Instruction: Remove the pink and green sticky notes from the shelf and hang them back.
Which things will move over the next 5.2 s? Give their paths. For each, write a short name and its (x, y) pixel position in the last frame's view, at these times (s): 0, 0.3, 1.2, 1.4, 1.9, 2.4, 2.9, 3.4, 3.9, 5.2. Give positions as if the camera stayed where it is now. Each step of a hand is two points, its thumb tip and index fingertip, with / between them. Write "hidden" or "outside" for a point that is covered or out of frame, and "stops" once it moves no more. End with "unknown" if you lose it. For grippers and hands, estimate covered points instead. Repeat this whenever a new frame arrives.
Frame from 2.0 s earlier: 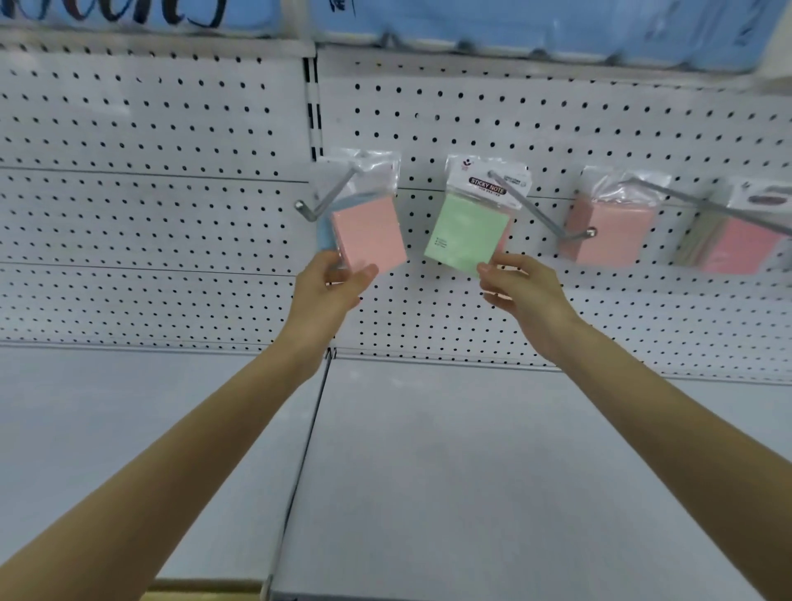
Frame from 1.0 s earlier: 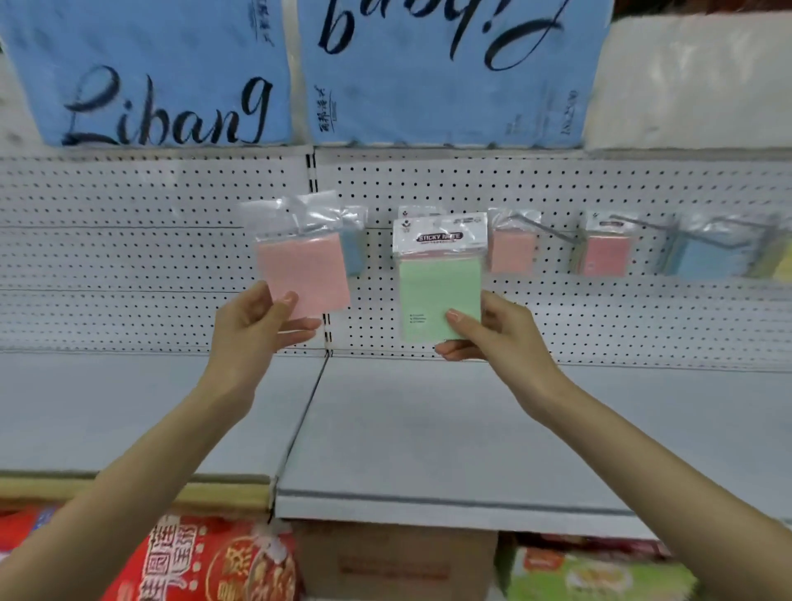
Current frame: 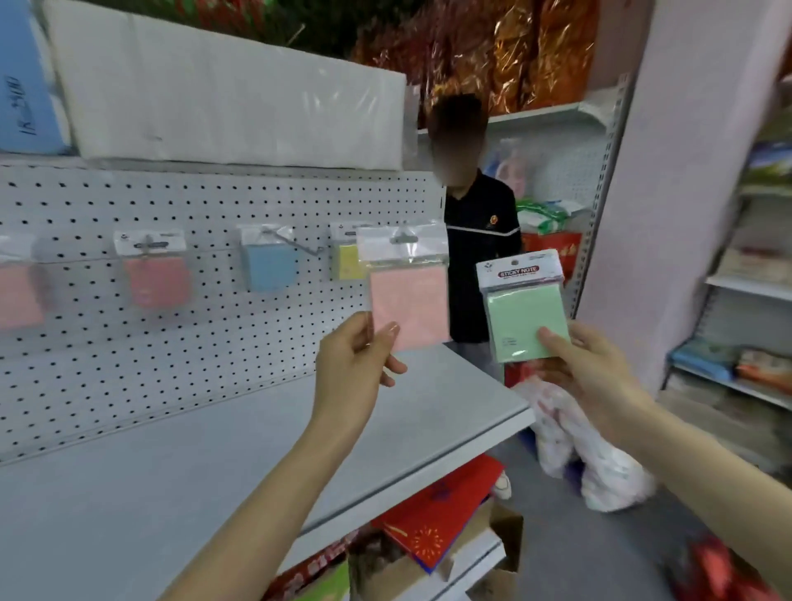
pale pink sticky note pack: (407, 289) (465, 268) (483, 259) (490, 254) (487, 255) (483, 258) (471, 256) (474, 250) (466, 255) (459, 246)
green sticky note pack: (525, 307) (554, 277) (482, 270) (484, 267) (479, 271) (468, 275) (459, 271) (457, 269) (442, 271) (470, 273)
left hand: (390, 329)/(399, 331) (453, 292)/(462, 293) (481, 279)/(476, 287) (489, 275)/(486, 281) (487, 274)/(479, 281) (480, 278)/(482, 280) (472, 276)/(465, 284) (468, 270)/(478, 268) (460, 275)/(464, 270) (455, 266)/(460, 262)
right hand: (541, 331)/(531, 326) (572, 281)/(561, 279) (543, 269)/(530, 267) (549, 265)/(538, 263) (546, 268)/(534, 267) (540, 271)/(527, 272) (534, 268)/(523, 267) (525, 264)/(515, 264) (504, 265)/(495, 265) (542, 263)/(531, 262)

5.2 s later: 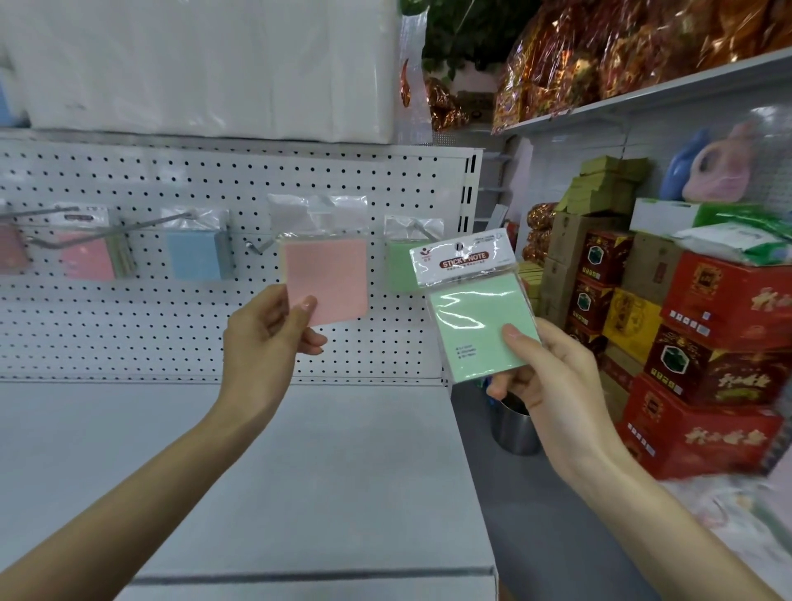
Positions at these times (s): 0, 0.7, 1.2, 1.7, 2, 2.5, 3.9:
pale pink sticky note pack: (324, 264) (324, 264) (295, 273) (277, 306) (251, 330) outside outside
green sticky note pack: (478, 309) (479, 310) (430, 272) (421, 267) (429, 264) (429, 264) hidden
left hand: (306, 298)/(317, 293) (304, 300)/(314, 294) (266, 303)/(279, 302) (245, 331)/(259, 334) (216, 360)/(223, 369) outside outside
right hand: (504, 326)/(485, 318) (504, 327)/(483, 319) (436, 284)/(431, 285) (416, 279)/(415, 291) (345, 335)/(330, 360) outside outside

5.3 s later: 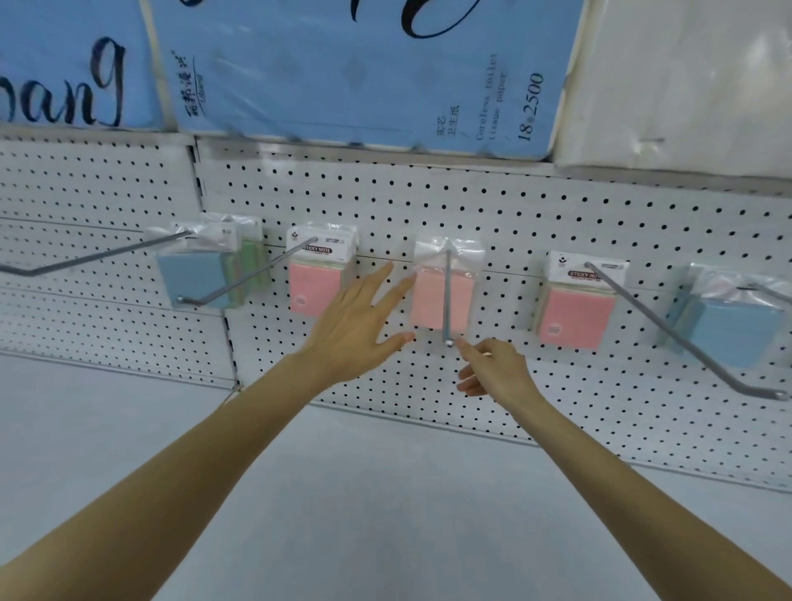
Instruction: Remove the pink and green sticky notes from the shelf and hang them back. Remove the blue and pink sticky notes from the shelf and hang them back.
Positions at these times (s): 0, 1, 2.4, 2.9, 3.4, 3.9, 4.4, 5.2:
blue sticky note pack: hidden (203, 267) outside outside (511, 402) (522, 349) (525, 363) (488, 392)
bright pink sticky note pack: (317, 275) (317, 275) (75, 459) hidden outside (788, 507) (714, 454) (586, 309)
left hand: (409, 335)/(407, 275) (197, 327)/(181, 288) outside outside (504, 520)/(527, 511) (522, 445)/(549, 429) (527, 468)/(555, 455) (476, 463)/(500, 450)
right hand: (454, 340)/(459, 362) (320, 327)/(344, 305) (114, 554)/(120, 533) outside outside outside/(779, 536) (726, 473)/(719, 496) (588, 332)/(589, 341)

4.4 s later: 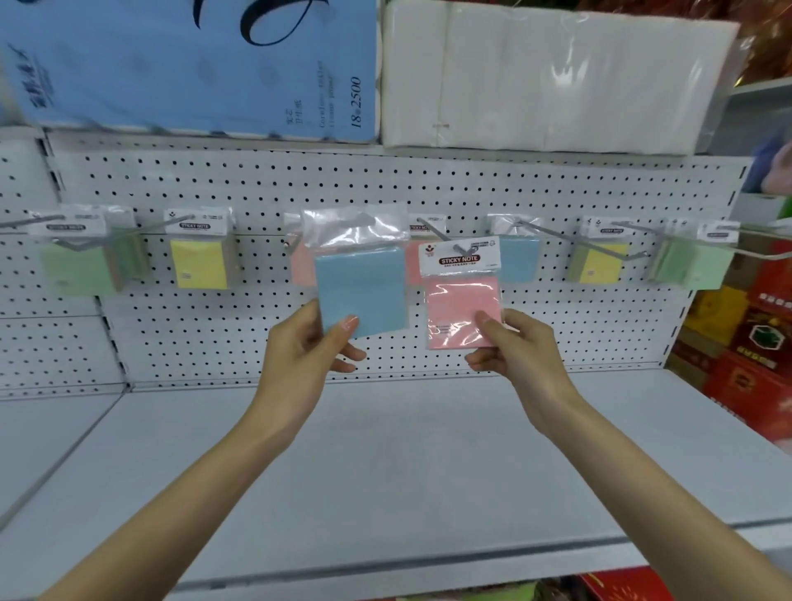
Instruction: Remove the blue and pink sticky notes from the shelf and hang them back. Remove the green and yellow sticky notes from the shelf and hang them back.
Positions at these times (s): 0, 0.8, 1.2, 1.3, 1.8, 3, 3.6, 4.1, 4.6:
blue sticky note pack: (360, 275) (345, 306) (380, 326) (419, 329) (642, 337) (540, 281) (497, 260) (502, 254) (502, 254)
bright pink sticky note pack: (462, 297) (422, 252) stops
left hand: (350, 322)/(360, 303) (325, 336)/(339, 324) (370, 357)/(383, 344) (408, 360)/(417, 349) (599, 292)/(605, 284) (547, 247)/(533, 206) (511, 250)/(494, 215) (422, 363)/(413, 320) (134, 348)/(128, 320)
right hand: (477, 313)/(475, 327) (426, 270)/(432, 279) (446, 327)/(425, 338) (474, 348)/(449, 354) (687, 356)/(652, 367) (576, 285)/(580, 296) (531, 262)/(530, 281) (464, 345)/(455, 336) (250, 309)/(269, 286)

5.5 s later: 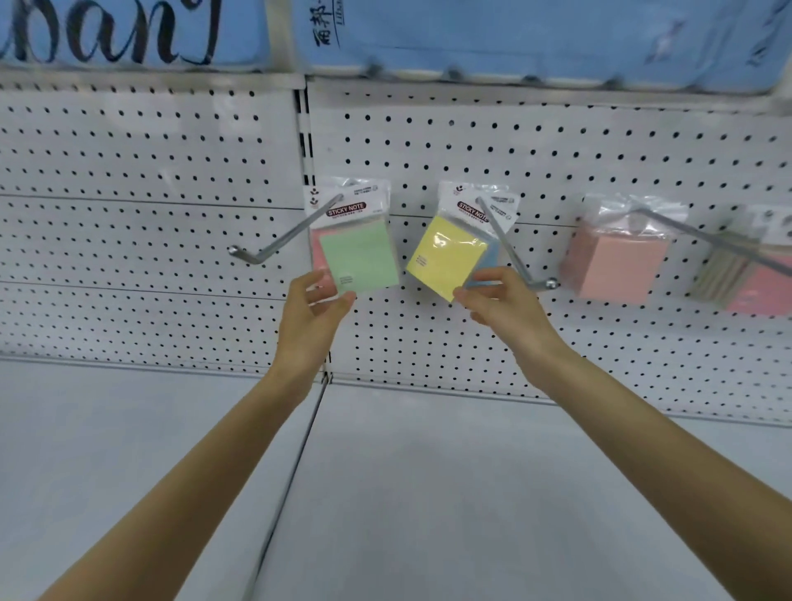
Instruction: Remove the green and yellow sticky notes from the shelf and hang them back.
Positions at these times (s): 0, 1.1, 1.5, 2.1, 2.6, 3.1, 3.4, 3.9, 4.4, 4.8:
green sticky note pack: (356, 242) (273, 407) outside hidden outside outside outside outside outside outside
yellow sticky note pack: (453, 245) (545, 388) outside hidden outside outside outside outside outside outside
left hand: (350, 291)/(328, 270) (217, 467)/(222, 505) outside unknown
right hand: (458, 288)/(471, 274) (627, 460)/(575, 441) outside unknown

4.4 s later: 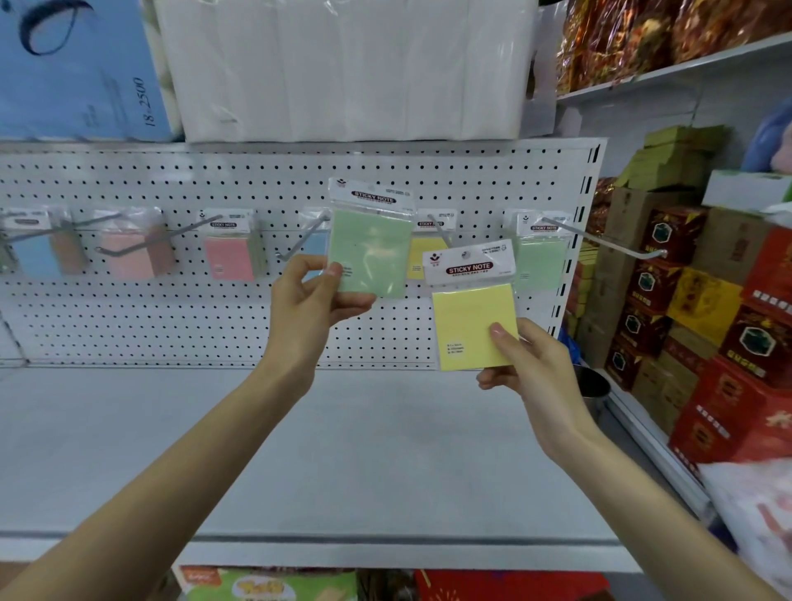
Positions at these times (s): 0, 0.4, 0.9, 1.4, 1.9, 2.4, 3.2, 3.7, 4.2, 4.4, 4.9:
green sticky note pack: (369, 240) (372, 234) (369, 229) (360, 241) (359, 269) (432, 350) (683, 313) (667, 304) (660, 303) (642, 303) (579, 275)
yellow sticky note pack: (474, 309) (470, 305) (462, 297) (434, 253) (431, 248) stops
left hand: (331, 265)/(340, 267) (336, 258)/(343, 263) (331, 253)/(339, 255) (324, 265)/(332, 266) (324, 289)/(331, 291) (399, 365)/(403, 371) (634, 256)/(644, 268) (630, 244)/(644, 251) (626, 244)/(631, 252) (610, 247)/(620, 255) (563, 228)/(568, 238)
right hand: (494, 326)/(481, 327) (491, 321)/(478, 323) (478, 308)/(473, 321) (443, 269)/(443, 281) (442, 273)/(443, 286) (446, 357)/(446, 366) (719, 315)/(695, 319) (688, 305)/(670, 309) (676, 302)/(660, 306) (655, 304)/(645, 310) (581, 286)/(578, 296)

